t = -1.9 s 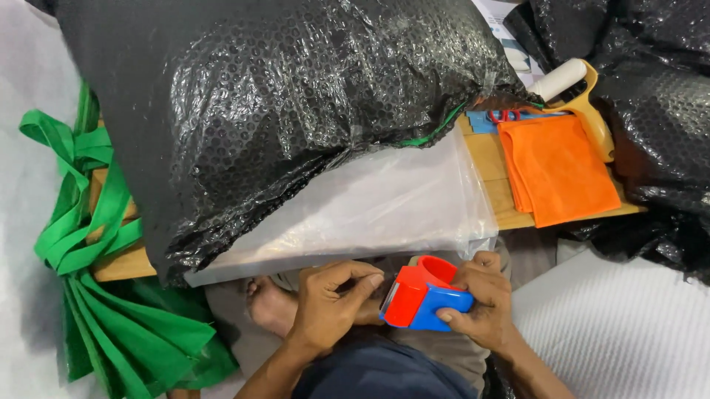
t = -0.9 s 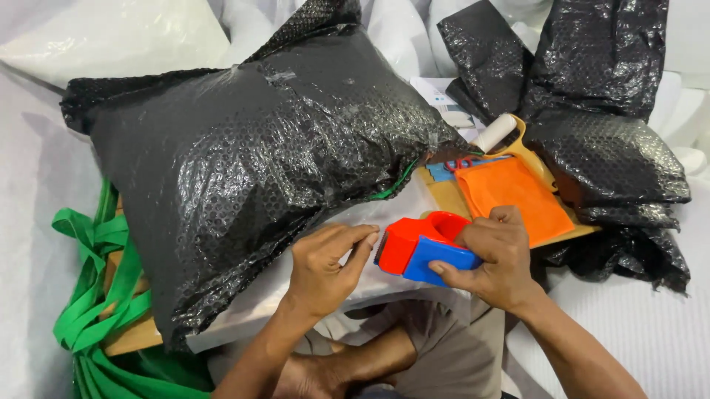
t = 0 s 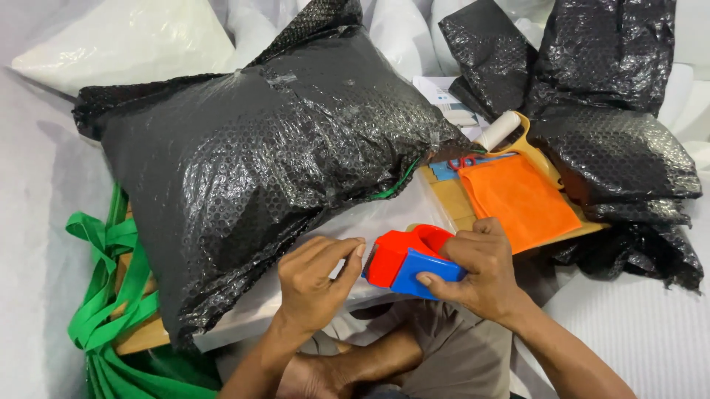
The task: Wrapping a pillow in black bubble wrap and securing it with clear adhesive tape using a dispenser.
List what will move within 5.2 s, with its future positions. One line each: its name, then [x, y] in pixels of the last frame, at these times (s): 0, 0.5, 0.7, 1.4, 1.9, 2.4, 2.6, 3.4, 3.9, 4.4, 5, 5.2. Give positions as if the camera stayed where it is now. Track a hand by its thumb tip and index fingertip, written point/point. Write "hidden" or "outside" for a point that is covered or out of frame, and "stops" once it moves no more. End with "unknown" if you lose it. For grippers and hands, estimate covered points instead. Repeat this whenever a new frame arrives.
pillow wrapped in black bubble wrap: [270, 161] [270, 161] [270, 161] [270, 161] [270, 161] [270, 161] [270, 161] [246, 151] [244, 154] [248, 154] [258, 145] [256, 142]
red and blue tape dispenser: [414, 262] [471, 206] [518, 191] [532, 195] stops
piece of clear tape: [365, 250] [318, 246] [339, 245] [340, 275] [294, 306] [219, 286] [205, 269] [222, 254] [210, 256] [205, 256] [211, 248] [212, 246]
left hand: [359, 245]/[361, 245] [338, 258]/[335, 251] [340, 255]/[337, 233] [337, 286]/[331, 262] [294, 316]/[257, 285] [199, 313]/[207, 301] [185, 300]/[190, 299] [193, 259]/[189, 266] [190, 263]/[190, 266] [194, 262]/[193, 266] [197, 261]/[197, 264] [185, 264]/[177, 258]
right hand: [419, 274]/[433, 252] [474, 218]/[501, 227] [508, 195]/[534, 221] [342, 283]/[336, 269] [280, 299]/[282, 303] [229, 306]/[208, 296] [217, 286]/[194, 280] [207, 272]/[204, 261] [201, 257]/[204, 259] [200, 253]/[207, 222] [199, 264]/[211, 230] [290, 209]/[310, 188]

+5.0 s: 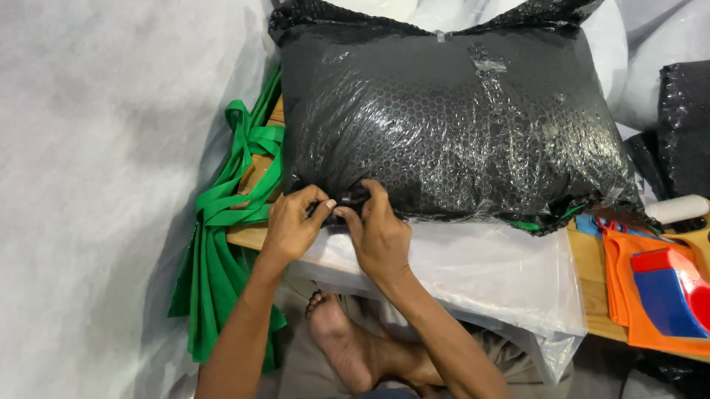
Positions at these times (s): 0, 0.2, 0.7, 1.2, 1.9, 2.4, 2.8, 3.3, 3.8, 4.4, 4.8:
pillow wrapped in black bubble wrap: [449, 124] [452, 121] [441, 127] [447, 135] [430, 202] [478, 221] [477, 218] [479, 211] [438, 134] [445, 169] [453, 165]
left hand: [331, 204]/[329, 207] [325, 204]/[322, 195] [303, 68]/[291, 74] [322, 56]/[305, 49] [366, 314]/[325, 298] [311, 245]/[306, 223] [306, 63]/[311, 65] [326, 64]/[314, 50] [267, 174]/[243, 159] [547, 290]/[574, 281] [614, 280]/[640, 255]
right hand: [339, 210]/[367, 186] [452, 201]/[486, 192] [501, 250]/[525, 233] [492, 208]/[512, 193] [559, 195]/[549, 174] outside [581, 352]/[628, 330] [609, 321]/[659, 284] [632, 178]/[655, 141] [649, 292]/[651, 285] [685, 261]/[698, 253]

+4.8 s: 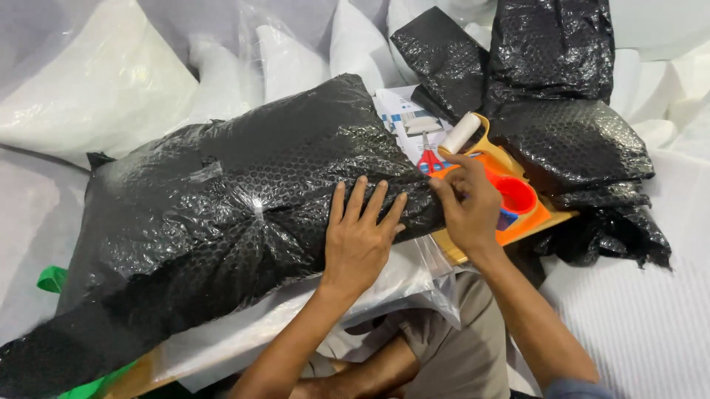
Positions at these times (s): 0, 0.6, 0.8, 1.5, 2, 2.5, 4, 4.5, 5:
red and blue tape dispenser: [511, 199] [511, 199] [511, 199] [511, 199] [511, 199] [492, 195] [489, 198] [500, 239] [424, 294]
left hand: [405, 223]/[405, 196] [354, 247]/[349, 212] [171, 320]/[156, 306] [90, 325]/[91, 349] [106, 343]/[97, 313] [383, 232]/[408, 202] [425, 241]/[402, 190] [387, 271]/[387, 246] [377, 329]/[383, 292]
right hand: [439, 180]/[443, 169] [399, 224]/[407, 188] [400, 229]/[405, 193] [401, 215]/[403, 195] [417, 223]/[420, 192] [481, 210]/[497, 203] [480, 218]/[500, 207] [509, 276]/[518, 268] [443, 334]/[450, 310]

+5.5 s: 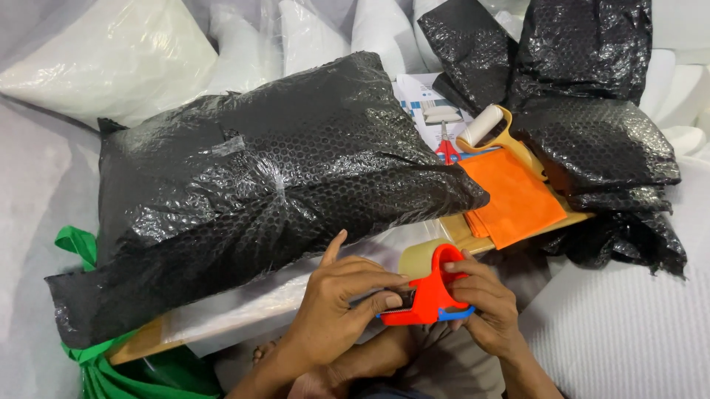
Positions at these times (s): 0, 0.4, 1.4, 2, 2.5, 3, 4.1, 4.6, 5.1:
red and blue tape dispenser: [430, 287] [426, 290] [402, 324] [391, 314] [409, 319] [526, 268] [525, 197] stops
piece of clear tape: hidden hidden [362, 307] [346, 304] [362, 302] [356, 297] [397, 273] [438, 262] [422, 161]
left hand: [401, 295]/[406, 286] [391, 288]/[394, 283] [351, 299]/[351, 303] [340, 297]/[339, 299] [373, 335]/[359, 304] [372, 294]/[359, 285] [397, 282]/[399, 269] [394, 260]/[353, 217] [393, 187]/[393, 176]
right hand: [448, 323]/[450, 300] [456, 320]/[445, 301] [416, 348]/[434, 332] [400, 329]/[420, 322] [410, 327]/[439, 326] [517, 269]/[553, 304] [397, 271]/[396, 274] [447, 262]/[451, 265] [428, 176]/[423, 160]

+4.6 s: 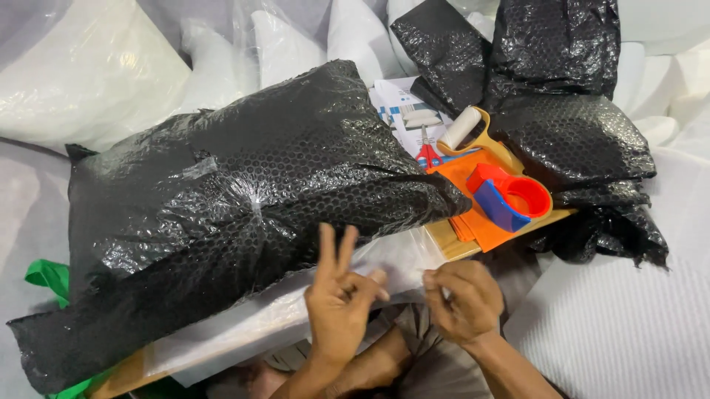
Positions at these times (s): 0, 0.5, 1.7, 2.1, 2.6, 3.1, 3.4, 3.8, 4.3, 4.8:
pillow wrapped in black bubble wrap: [238, 194] [237, 197] [232, 192] [232, 192] [225, 199] [242, 197] [248, 191] [273, 192] [269, 199] [269, 199]
piece of clear tape: [422, 274] [400, 171] [375, 159] [376, 160] [377, 161] [378, 161] hidden hidden hidden hidden
left hand: [377, 275]/[333, 233] [372, 200]/[371, 188] [360, 191]/[360, 176] [358, 188]/[359, 174] [320, 197]/[331, 173] [91, 280]/[69, 263] [70, 282]/[60, 263] [181, 330]/[114, 321] [184, 355]/[158, 329] outside/[237, 398]
right hand: [430, 274]/[434, 277] [406, 186]/[401, 171] [377, 164]/[381, 160] [373, 162]/[397, 145] [359, 225]/[383, 153] [354, 274]/[403, 224] [352, 211]/[411, 162] [378, 201]/[423, 171] [243, 355]/[220, 301] [482, 210]/[503, 192]

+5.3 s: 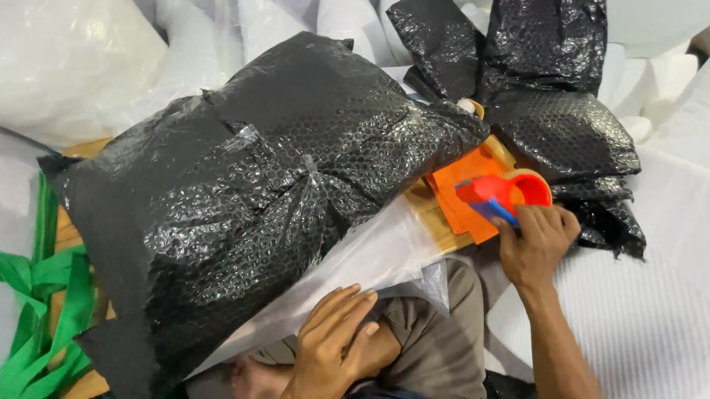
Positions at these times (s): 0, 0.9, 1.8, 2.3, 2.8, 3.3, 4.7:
red and blue tape dispenser: [504, 197] [422, 291] [399, 326] [394, 319] [401, 316] [417, 317] [485, 220]
piece of clear tape: hidden hidden [360, 319] [353, 315] [360, 303] [371, 294] [323, 319]
left hand: [373, 321]/[373, 298] [386, 304]/[390, 295] [353, 311]/[355, 313] [345, 310]/[346, 312] [360, 317]/[359, 303] [371, 301]/[368, 296] [323, 328]/[320, 307]
right hand: [493, 217]/[509, 213] [433, 324]/[436, 300] [424, 346]/[435, 333] [416, 336]/[433, 327] [411, 326]/[434, 324] [423, 330]/[451, 339] [324, 323]/[321, 313]

